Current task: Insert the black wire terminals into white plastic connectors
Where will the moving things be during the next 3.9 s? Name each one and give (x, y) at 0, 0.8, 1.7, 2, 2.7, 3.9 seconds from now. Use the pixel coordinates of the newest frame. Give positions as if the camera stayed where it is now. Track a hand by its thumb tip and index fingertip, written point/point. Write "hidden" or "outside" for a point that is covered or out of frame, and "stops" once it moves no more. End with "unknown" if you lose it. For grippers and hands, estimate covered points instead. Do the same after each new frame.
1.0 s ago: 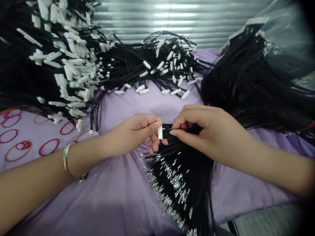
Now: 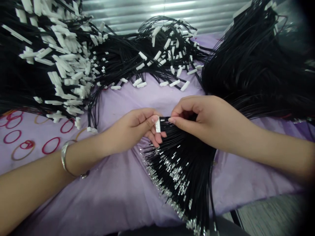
white connector with black wires: (158, 125) (157, 124) (158, 124) (159, 125) (158, 126) (156, 115)
left hand: (168, 118)/(167, 128) (167, 118)/(166, 126) (167, 118)/(166, 125) (168, 118)/(166, 128) (168, 118)/(166, 127) (162, 112)/(162, 117)
right hand: (173, 119)/(174, 124) (172, 120)/(173, 126) (169, 120)/(170, 127) (169, 121)/(171, 125) (164, 119)/(164, 125) (179, 118)/(173, 122)

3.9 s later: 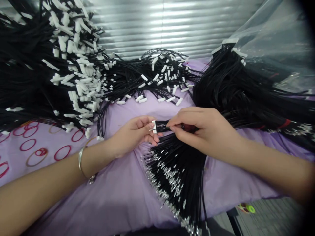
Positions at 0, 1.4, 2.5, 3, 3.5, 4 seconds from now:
left hand: (160, 124)/(160, 128) (163, 127)/(162, 132) (164, 131)/(162, 136) (163, 129)/(163, 134) (159, 123)/(157, 127) (157, 126)/(158, 133)
right hand: (172, 129)/(168, 132) (169, 127)/(169, 129) (164, 130)/(165, 131) (165, 128)/(165, 132) (191, 109)/(185, 98) (221, 91)/(207, 95)

